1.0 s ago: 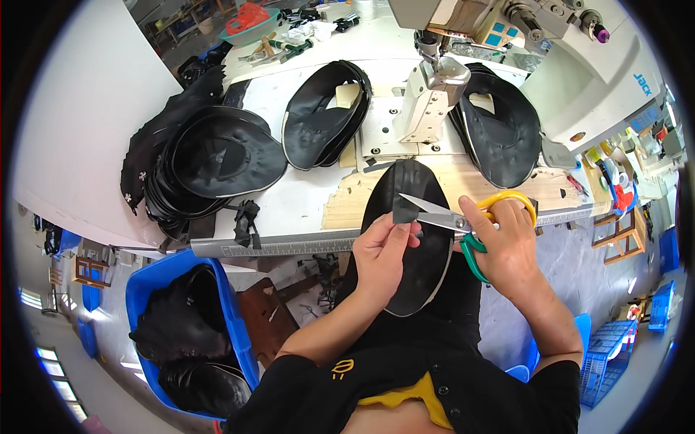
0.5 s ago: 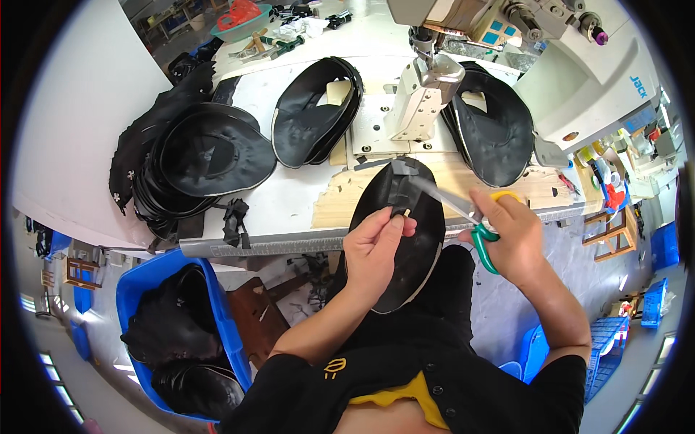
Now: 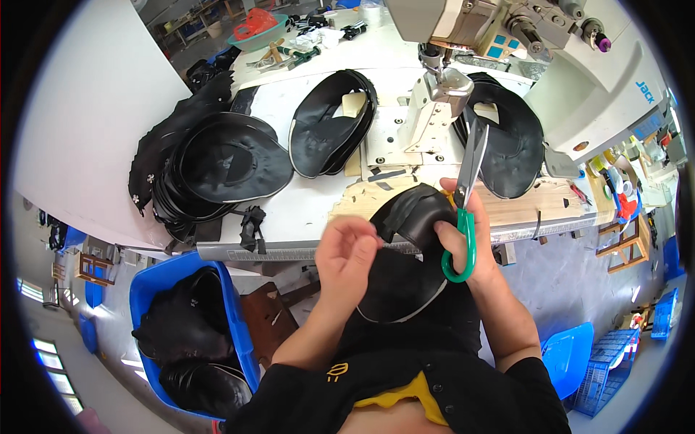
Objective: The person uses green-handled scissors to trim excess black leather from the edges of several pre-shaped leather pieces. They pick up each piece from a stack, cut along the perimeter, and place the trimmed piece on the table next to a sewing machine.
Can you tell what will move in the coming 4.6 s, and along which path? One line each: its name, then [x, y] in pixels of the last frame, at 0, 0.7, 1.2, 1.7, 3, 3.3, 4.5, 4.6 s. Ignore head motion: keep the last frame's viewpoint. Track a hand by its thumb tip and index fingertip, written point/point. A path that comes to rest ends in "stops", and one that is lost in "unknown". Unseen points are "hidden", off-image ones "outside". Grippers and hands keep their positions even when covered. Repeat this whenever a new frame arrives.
scissors with green and yellow handles: [460, 202] [502, 242] [499, 245] [469, 224] [444, 260] [441, 269] stops
black leather shoe upper: [407, 250] [439, 275] [440, 278] [424, 280] [369, 275] [374, 281] [387, 271] [387, 272]
left hand: [367, 231]/[371, 218] [370, 184]/[364, 178] [254, 232]/[249, 226] [394, 278]/[411, 240] [362, 266]/[358, 243] [376, 284]/[372, 273] [397, 276]/[397, 265] [396, 276]/[396, 265]
right hand: [437, 228]/[441, 182] [475, 266]/[485, 225] [474, 268]/[482, 227] [452, 263]/[437, 210] [456, 274]/[445, 240] [463, 272]/[441, 244] [454, 288]/[449, 247] [454, 288]/[450, 247]

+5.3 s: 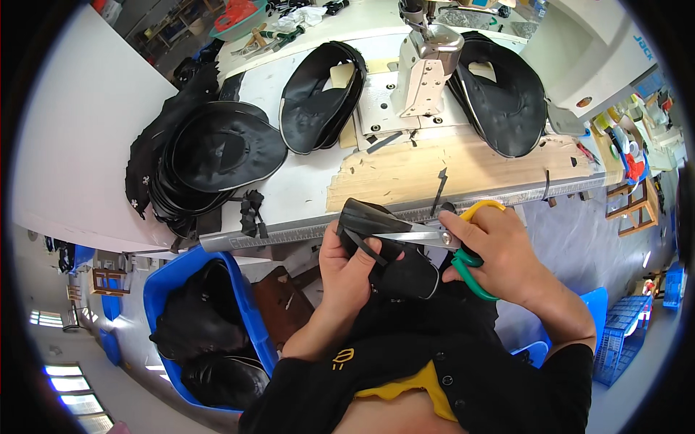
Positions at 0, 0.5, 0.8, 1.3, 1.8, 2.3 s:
scissors with green and yellow handles: [447, 238] [449, 240] [451, 244] [482, 191] [473, 209] [570, 170]
black leather shoe upper: [391, 254] [396, 250] [398, 249] [395, 249] [409, 218] [522, 131]
left hand: [374, 240]/[364, 218] [392, 247]/[376, 228] [402, 257]/[388, 239] [353, 232]/[363, 208] [333, 173]/[328, 160] [499, 65]/[501, 50]
right hand: [450, 276]/[447, 218] [452, 273]/[450, 219] [456, 273]/[451, 221] [462, 223]/[468, 174] [459, 241]/[450, 199] [547, 174]/[543, 149]

